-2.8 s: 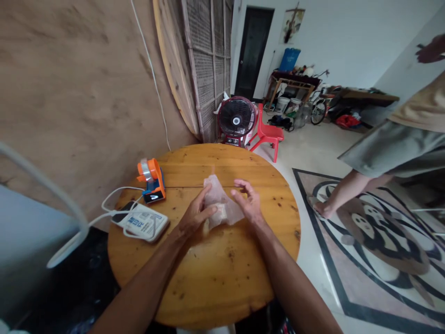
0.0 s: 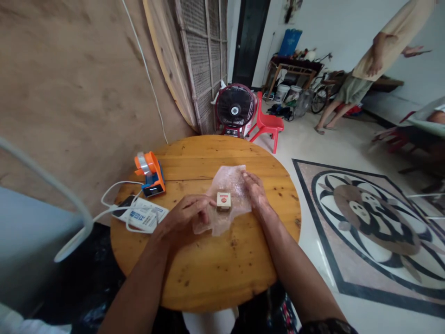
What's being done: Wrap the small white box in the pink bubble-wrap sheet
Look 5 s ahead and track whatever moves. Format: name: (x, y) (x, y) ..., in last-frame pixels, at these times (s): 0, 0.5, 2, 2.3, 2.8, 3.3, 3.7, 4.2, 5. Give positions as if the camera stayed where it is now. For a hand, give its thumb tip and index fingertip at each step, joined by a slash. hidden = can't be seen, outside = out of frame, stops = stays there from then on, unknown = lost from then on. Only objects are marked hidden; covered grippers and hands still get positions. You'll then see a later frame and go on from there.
pink bubble-wrap sheet: (226, 198) (227, 197) (216, 210) (221, 206) (222, 206) (221, 204) (219, 208) (223, 209) (217, 212)
small white box: (223, 201) (223, 201) (223, 201) (223, 201) (223, 201) (223, 201) (219, 201) (255, 178) (262, 183)
left hand: (210, 203)/(217, 205) (212, 212)/(219, 184) (222, 216)/(222, 188) (222, 219)/(218, 183) stops
right hand: (244, 174)/(241, 172) (242, 174)/(240, 171) (223, 204)/(214, 198) (232, 186)/(227, 177) (238, 189)/(239, 183) (241, 187)/(239, 184) (224, 202)/(221, 185) (253, 186)/(253, 175) (224, 208)/(214, 200)

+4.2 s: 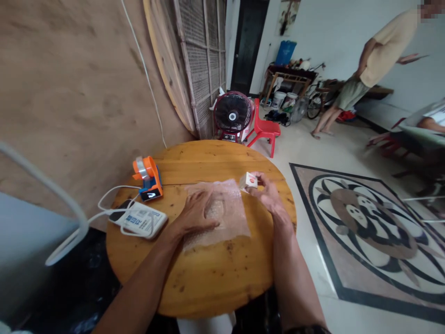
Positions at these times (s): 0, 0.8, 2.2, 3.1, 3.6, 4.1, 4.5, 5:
small white box: (250, 182) (258, 187) stops
left hand: (217, 223)/(214, 188) (217, 223)/(214, 190) (212, 200)/(211, 193) (212, 202)/(212, 192) (211, 203)/(210, 192) (216, 214)/(218, 202) (214, 218)/(218, 200) (214, 219)/(217, 198)
right hand: (248, 190)/(248, 179) (221, 212)/(210, 203) (224, 194)/(225, 183) stops

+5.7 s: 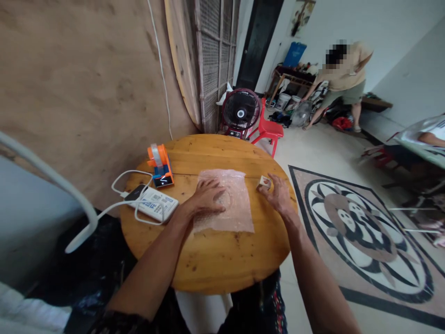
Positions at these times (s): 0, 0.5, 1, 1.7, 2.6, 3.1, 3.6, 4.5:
pink bubble-wrap sheet: (226, 201) (226, 201) (221, 206) (219, 205) (217, 205) (217, 189) (218, 185) (222, 186)
small white box: (264, 184) (258, 178) (225, 195) (223, 196) (223, 196) (223, 196) (224, 193) (225, 198)
left hand: (223, 210)/(225, 189) (223, 210)/(225, 189) (213, 202)/(223, 184) (212, 193)/(222, 190) (212, 193)/(223, 191) (213, 192)/(223, 189) (222, 191)/(224, 190) (222, 194)/(218, 197)
right hand: (262, 188)/(266, 176) (261, 187)/(264, 171) (228, 202)/(226, 188) (229, 204)/(223, 186) (233, 233)/(223, 208) (232, 205)/(229, 207) (229, 187)/(227, 190) (229, 192)/(226, 193)

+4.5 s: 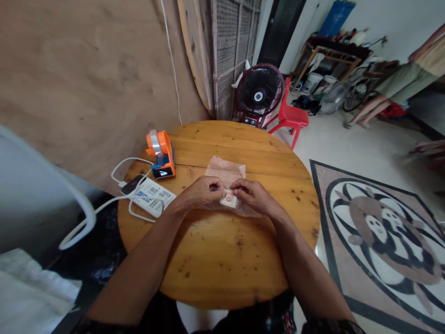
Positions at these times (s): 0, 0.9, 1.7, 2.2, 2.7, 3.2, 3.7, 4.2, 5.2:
left hand: (226, 194)/(221, 196) (222, 194)/(218, 197) (222, 193)/(219, 195) (223, 194)/(218, 196) (222, 194)/(217, 197) (223, 195)/(218, 197) (203, 202)/(189, 191) (207, 197)/(202, 204) (218, 195)/(213, 199)
right hand: (235, 192)/(231, 192) (236, 192)/(233, 194) (228, 203)/(226, 191) (238, 198)/(237, 186) (234, 197)/(229, 196) (228, 201)/(227, 196) (228, 201)/(227, 196) (228, 201)/(225, 195) (228, 201)/(223, 185)

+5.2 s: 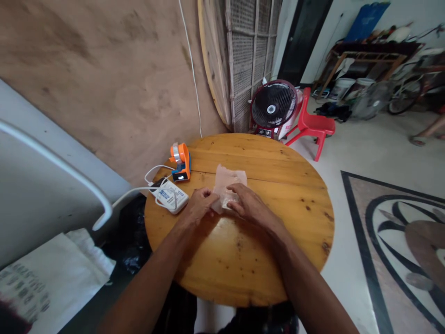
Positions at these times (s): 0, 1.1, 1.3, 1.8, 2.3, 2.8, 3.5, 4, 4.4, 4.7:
pink bubble-wrap sheet: (228, 187) (235, 185) (236, 185) (241, 191) (241, 192) (243, 195) stops
left hand: (220, 196)/(217, 199) (225, 196)/(225, 199) (226, 199)/(229, 203) (229, 202)/(229, 204) (231, 201)/(232, 200) (231, 202)/(232, 200) stops
right hand: (230, 203)/(226, 188) (229, 202)/(226, 183) (231, 202)/(228, 182) (236, 204)/(237, 189) (240, 198)/(238, 193) (247, 187)/(241, 180) (248, 184)/(241, 173) unknown

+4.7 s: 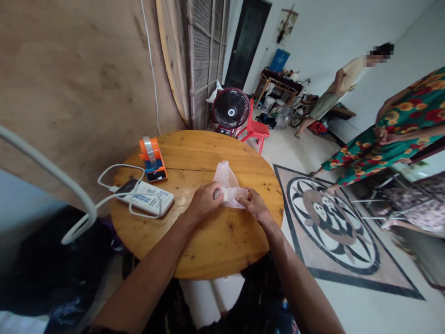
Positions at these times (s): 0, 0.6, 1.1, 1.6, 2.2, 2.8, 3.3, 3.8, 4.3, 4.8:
pink bubble-wrap sheet: (229, 187) (227, 187) (223, 181) (221, 181) (222, 179) (223, 182) (225, 180) stops
right hand: (237, 198)/(239, 191) (237, 194)/(240, 199) (224, 188)/(225, 194) (224, 197)/(219, 196) (227, 200)/(218, 195) (235, 161)/(231, 158) (230, 154)/(225, 156) (236, 153)/(234, 163) (234, 154)/(229, 161) (233, 161)/(228, 157)

